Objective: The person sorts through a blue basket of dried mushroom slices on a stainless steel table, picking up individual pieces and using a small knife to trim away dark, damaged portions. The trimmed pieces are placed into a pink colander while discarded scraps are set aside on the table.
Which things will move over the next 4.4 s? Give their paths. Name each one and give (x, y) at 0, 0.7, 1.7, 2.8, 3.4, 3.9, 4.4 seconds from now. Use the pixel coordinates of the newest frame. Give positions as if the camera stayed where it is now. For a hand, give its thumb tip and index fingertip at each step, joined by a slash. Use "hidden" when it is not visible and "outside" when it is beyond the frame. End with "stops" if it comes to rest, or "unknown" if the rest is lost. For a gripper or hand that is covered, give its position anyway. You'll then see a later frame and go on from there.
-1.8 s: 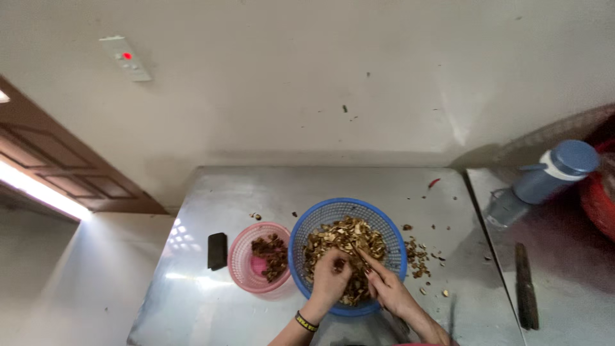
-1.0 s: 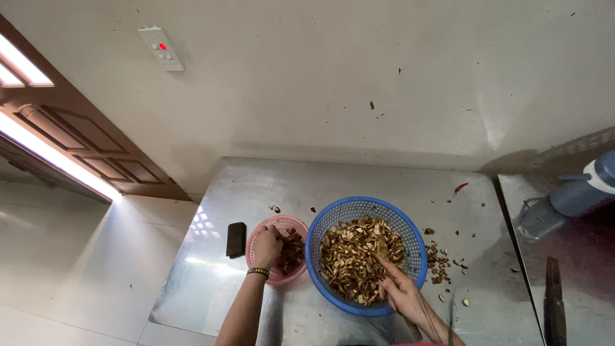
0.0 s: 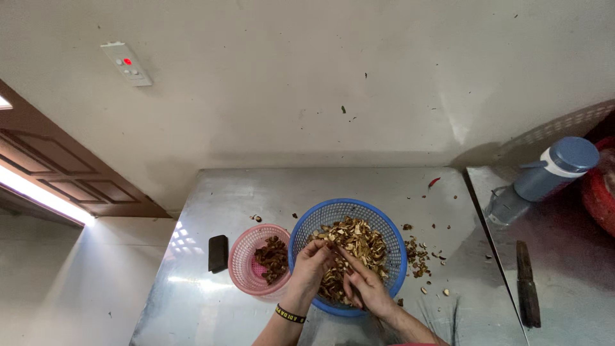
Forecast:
small dark-bladed knife: (356, 272) outside outside outside outside hidden hidden
brown mushroom piece: (330, 246) outside outside hidden hidden hidden hidden
left hand: (328, 246)/(328, 241) outside outside outside outside outside unknown
right hand: (356, 271)/(347, 249) outside outside outside outside unknown

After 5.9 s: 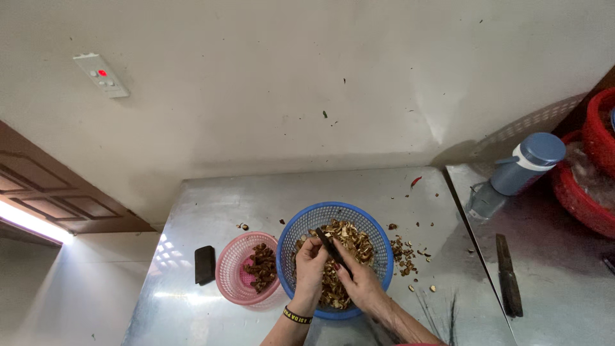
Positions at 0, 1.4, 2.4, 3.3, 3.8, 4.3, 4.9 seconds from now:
small dark-bladed knife: (337, 258) (334, 252) (341, 254) (319, 257) (310, 277) (303, 266) (293, 271)
brown mushroom piece: (320, 245) (317, 240) (312, 233) (284, 248) (277, 257) (265, 258) (255, 255)
left hand: (325, 246)/(327, 243) (324, 243)/(325, 242) (313, 235)/(314, 234) (286, 250)/(289, 249) (282, 259)/(281, 257) (270, 258)/(271, 252) (264, 252)/(264, 253)
right hand: (340, 267)/(339, 238) (335, 262)/(334, 235) (337, 240)/(332, 224) (318, 258)/(316, 235) (304, 263)/(301, 244) (306, 253)/(313, 280) (288, 268)/(285, 246)

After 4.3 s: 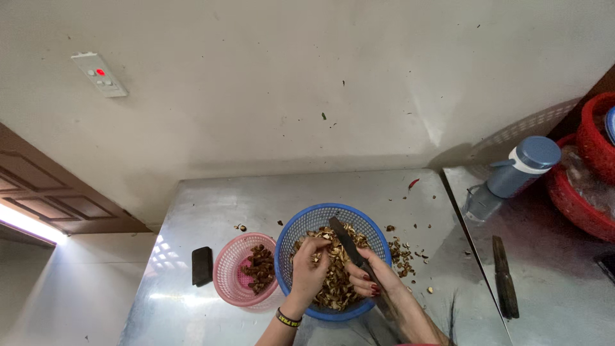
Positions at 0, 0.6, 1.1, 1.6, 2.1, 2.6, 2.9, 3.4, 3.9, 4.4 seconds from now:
small dark-bladed knife: (358, 259) (347, 265) (329, 261) (337, 263) (357, 272) (361, 297) (376, 318) (386, 320) (438, 311) (459, 311)
brown mushroom piece: (322, 250) (305, 249) (310, 255) hidden hidden hidden hidden hidden hidden hidden
brown mushroom piece: hidden hidden hidden hidden hidden hidden (259, 276) (347, 283) (403, 282) (416, 285)
left hand: (327, 250)/(328, 244) (315, 245)/(314, 246) (317, 255)/(314, 252) (295, 265)/(299, 256) (244, 255)/(241, 246) (252, 278)/(245, 268) (263, 276)/(264, 269) (337, 283)/(343, 278) (397, 286)/(400, 280) (424, 286)/(429, 281)
right hand: (360, 246)/(370, 274) (342, 261)/(336, 239) (330, 266)/(325, 245) (336, 259)/(331, 242) (356, 269)/(349, 248) (355, 294)/(346, 270) (371, 307)/(359, 283) (386, 322)/(372, 288) (442, 322)/(428, 280) (459, 322)/(446, 278)

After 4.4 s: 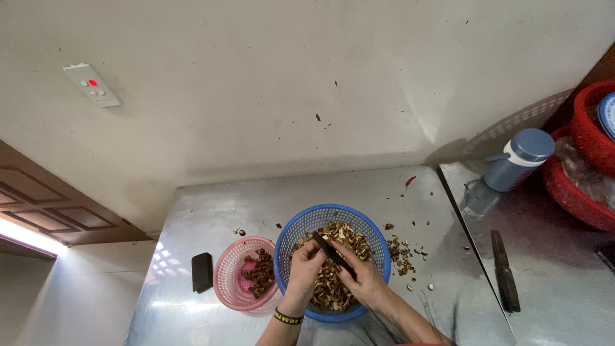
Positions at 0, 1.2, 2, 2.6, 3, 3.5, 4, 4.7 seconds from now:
small dark-bladed knife: (339, 261) (341, 265) (365, 261) (341, 259) (347, 268) (327, 257) (336, 266) (336, 264)
left hand: (325, 249)/(329, 245) (330, 253)/(334, 251) (330, 247)/(334, 245) (326, 248)/(333, 246) (319, 249)/(325, 246) (315, 247)/(323, 244) (308, 247)/(313, 246) (256, 245)/(255, 243)
right hand: (338, 269)/(333, 240) (342, 275)/(336, 246) (360, 258)/(355, 236) (341, 263)/(333, 238) (346, 256)/(338, 239) (329, 267)/(323, 243) (335, 255)/(327, 239) (335, 262)/(328, 245)

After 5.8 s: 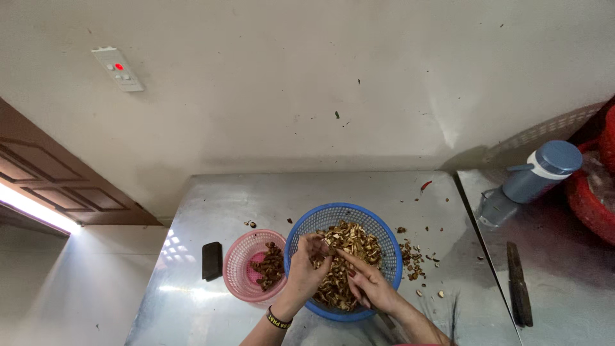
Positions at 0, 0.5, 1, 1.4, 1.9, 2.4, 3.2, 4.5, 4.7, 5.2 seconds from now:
small dark-bladed knife: (352, 272) (364, 271) (367, 260) (371, 262) (394, 257) (380, 254) (390, 261) (378, 264) (376, 263) (420, 279)
brown mushroom piece: (324, 251) (334, 250) (343, 250) (349, 247) (362, 241) (364, 244) (367, 235) hidden hidden hidden
brown mushroom piece: hidden hidden hidden hidden hidden hidden hidden hidden (270, 234) (383, 251)
left hand: (329, 256)/(319, 238) (339, 250)/(344, 250) (355, 251)/(356, 248) (356, 246)/(358, 246) (359, 244)/(362, 242) (366, 246)/(369, 246) (361, 238)/(365, 238) (278, 235)/(271, 228) (276, 229)/(269, 227) (392, 261)/(386, 246)
right hand: (353, 271)/(340, 250) (368, 280)/(355, 247) (372, 272)/(365, 241) (377, 270)/(373, 238) (390, 253)/(384, 231) (382, 261)/(377, 235) (388, 245)/(378, 229) (375, 261)/(366, 242) (374, 261)/(365, 242) (417, 281)/(400, 249)

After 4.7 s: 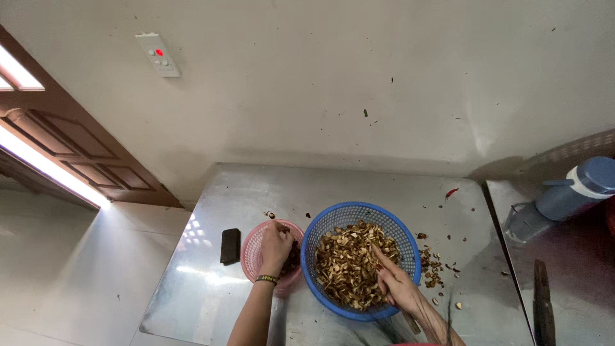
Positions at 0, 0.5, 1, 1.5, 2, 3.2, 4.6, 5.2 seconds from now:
small dark-bladed knife: (384, 272) (427, 294) (476, 292) (513, 300) (481, 294) (414, 252) (424, 257) (424, 272)
brown mushroom piece: (283, 233) (393, 262) (453, 269) (472, 283) (448, 254) (387, 235) (395, 233) (402, 241)
left hand: (290, 229)/(284, 226) (402, 272)/(396, 257) (467, 279)/(462, 268) (480, 289)/(483, 282) (450, 261)/(452, 251) (389, 236)/(394, 235) (393, 238)/(396, 233) (399, 244)/(402, 244)
right hand: (383, 270)/(375, 249) (424, 295)/(410, 262) (482, 307)/(469, 268) (512, 291)/(502, 265) (481, 289)/(471, 261) (411, 261)/(407, 229) (427, 262)/(420, 232) (424, 261)/(413, 241)

